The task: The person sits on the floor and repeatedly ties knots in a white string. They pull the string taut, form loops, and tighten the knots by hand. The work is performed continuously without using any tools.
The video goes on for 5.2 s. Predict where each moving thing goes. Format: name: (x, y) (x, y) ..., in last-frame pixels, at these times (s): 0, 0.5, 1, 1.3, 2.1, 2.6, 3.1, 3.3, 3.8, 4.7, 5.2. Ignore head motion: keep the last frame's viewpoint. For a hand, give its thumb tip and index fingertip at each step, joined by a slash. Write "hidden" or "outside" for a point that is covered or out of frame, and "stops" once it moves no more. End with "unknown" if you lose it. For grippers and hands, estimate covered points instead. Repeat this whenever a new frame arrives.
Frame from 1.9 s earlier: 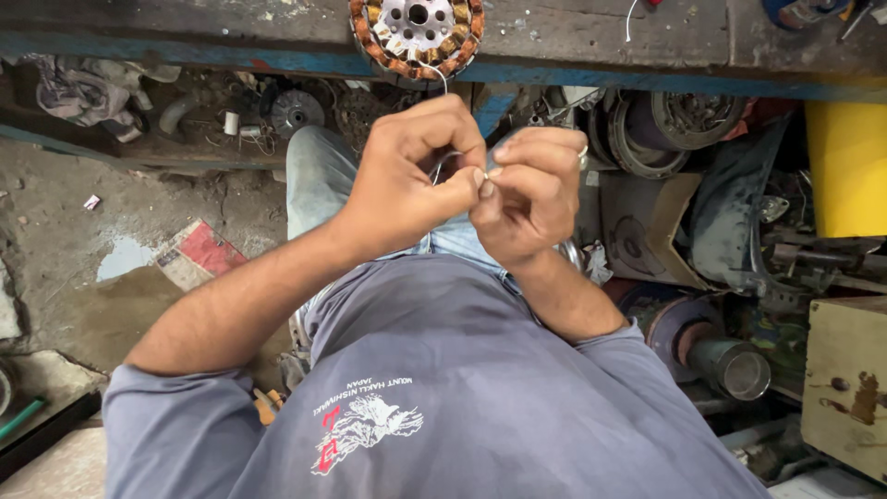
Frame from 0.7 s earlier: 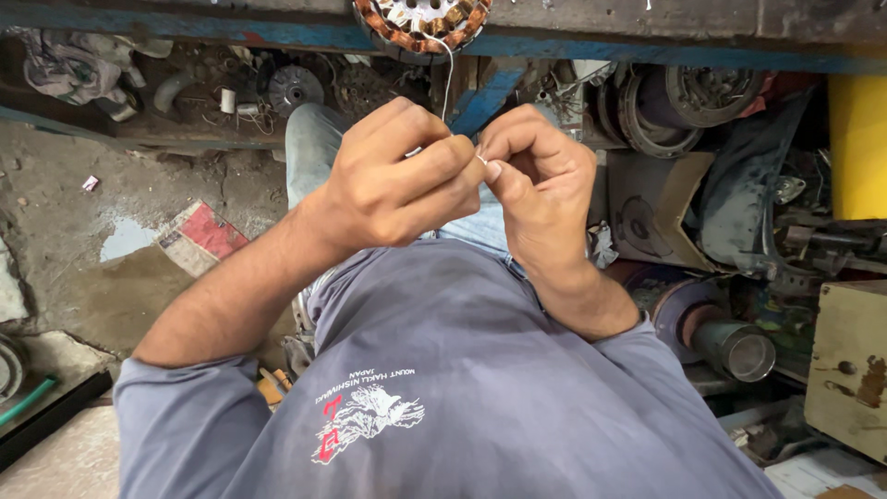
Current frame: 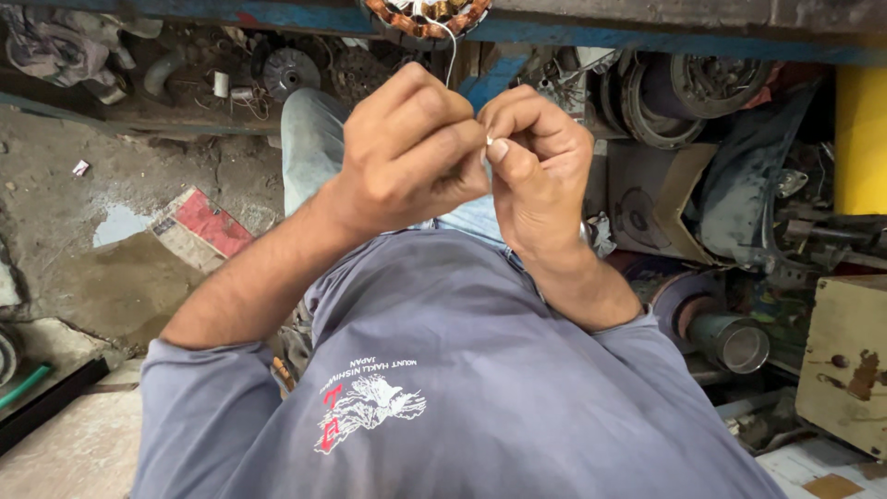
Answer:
white string: (489, 140) (450, 66) (450, 68) (445, 68) (480, 155) (469, 148) (433, 67) (434, 66) (455, 154) (435, 67) (453, 148)
left hand: (482, 134)/(482, 125) (468, 164)/(469, 141) (459, 148)/(466, 134) (449, 145)/(458, 133) (466, 159)/(468, 146) (455, 143)/(458, 135) (446, 159)/(447, 144) (441, 150)/(446, 144) (442, 160)/(442, 148) (434, 159)/(439, 151) (441, 151)/(438, 139)
right hand: (495, 146)/(495, 141) (480, 143)/(488, 140) (472, 144)/(482, 141) (474, 142)/(478, 134) (468, 151)/(479, 146) (469, 149)/(477, 147) (452, 149)/(464, 143) (449, 153)/(463, 148) (457, 160)/(462, 153) (451, 151)/(463, 148) (468, 151)/(469, 149)

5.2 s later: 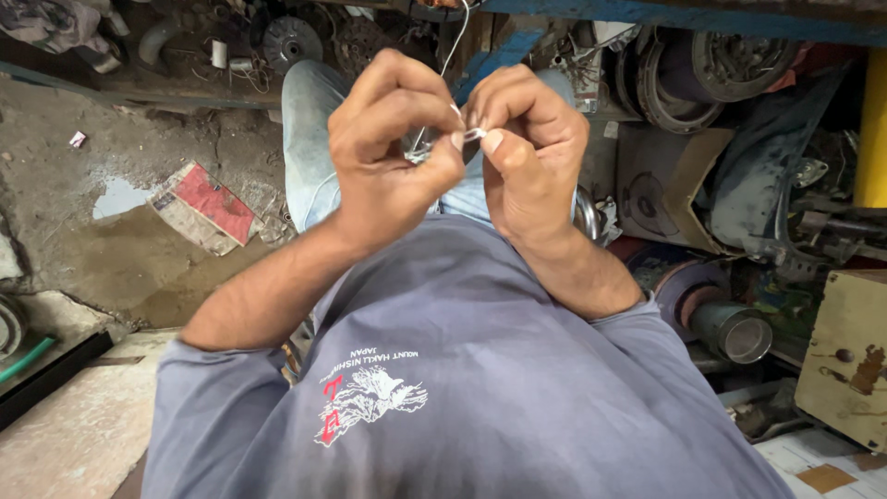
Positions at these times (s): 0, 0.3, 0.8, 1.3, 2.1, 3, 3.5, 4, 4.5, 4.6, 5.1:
white string: (471, 134) (447, 140) (452, 52) (459, 53) (467, 138) (447, 59) (465, 126) (464, 118) (411, 128) (405, 129) (452, 115)
left hand: (458, 137)/(456, 125) (458, 143)/(456, 122) (448, 146)/(452, 134) (451, 138)/(453, 135) (454, 134)/(456, 128) (452, 131)/(458, 122) (465, 128)/(465, 122) (452, 125)/(450, 116) (449, 126)/(451, 115) (447, 122)/(451, 112) (449, 126)/(442, 110)
right hand: (487, 138)/(487, 135) (473, 134)/(479, 132) (465, 135)/(476, 131) (471, 138)/(481, 133) (469, 135)/(479, 130) (467, 128)/(470, 121) (470, 130)/(475, 131) (475, 121)/(480, 123) (459, 123)/(470, 124) (460, 124)/(470, 125) (455, 115)/(463, 119)

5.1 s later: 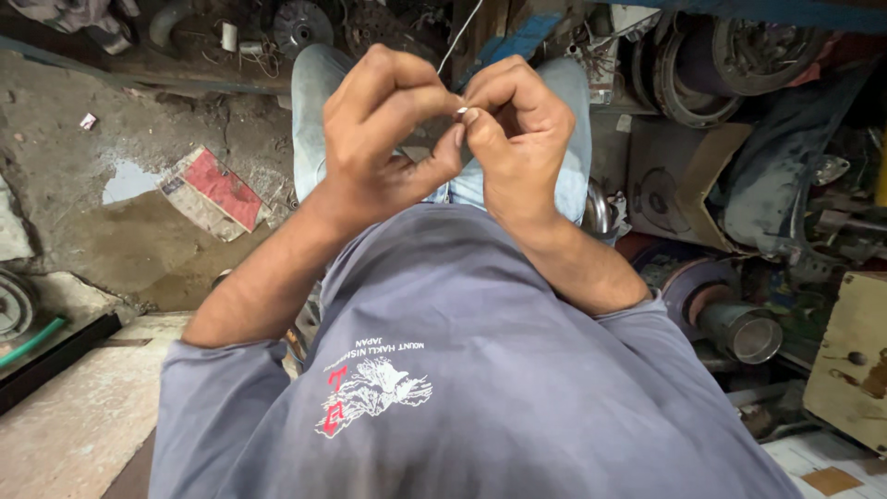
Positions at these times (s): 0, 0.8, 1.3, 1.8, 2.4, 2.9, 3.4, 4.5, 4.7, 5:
white string: (462, 111) (447, 62) (438, 121) (440, 120) (442, 113) (417, 112) (441, 84) (435, 131) (435, 124) (441, 121)
left hand: (458, 122)/(451, 105) (445, 118)/(441, 108) (435, 121)/(426, 116) (437, 121)/(429, 116) (424, 108)/(421, 96) (393, 129)/(387, 104) (430, 148)/(437, 129) (438, 141)/(427, 129) (448, 142)/(434, 127) (448, 139)/(437, 124)
right hand: (464, 111)/(473, 115) (452, 118)/(462, 123) (448, 121)/(448, 123) (453, 121)/(452, 122) (455, 115)/(454, 116) (458, 128)/(464, 127) (448, 143)/(455, 144) (449, 134)/(451, 131) (452, 131)/(449, 130) (457, 126)/(452, 131)

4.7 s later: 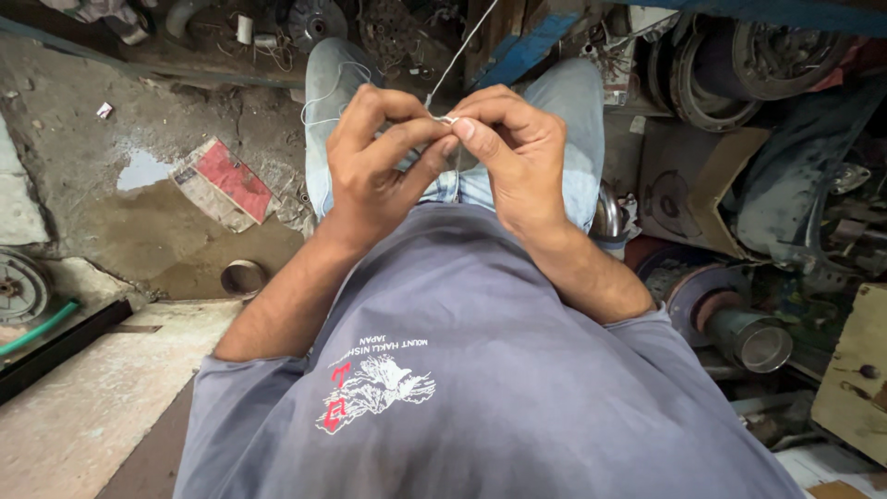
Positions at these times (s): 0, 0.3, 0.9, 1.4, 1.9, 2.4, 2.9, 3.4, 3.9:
white string: (443, 119) (450, 117) (457, 114) (445, 105) (453, 113) (466, 127) (470, 137) (469, 124) (466, 122)
left hand: (456, 138)/(442, 122) (456, 135)/(445, 119) (444, 119)/(434, 107) (426, 96)/(417, 88) (454, 123)/(446, 98) (456, 131)/(455, 118) (470, 151)/(466, 138) (462, 137)/(459, 129) (456, 129)/(449, 128)
right hand: (461, 127)/(458, 125) (466, 122)/(460, 126) (469, 121)/(470, 128) (474, 115)/(476, 121) (482, 114)/(480, 118) (497, 103)/(491, 103) (496, 102)/(494, 95) (502, 107)/(507, 97) (490, 85)/(493, 75)

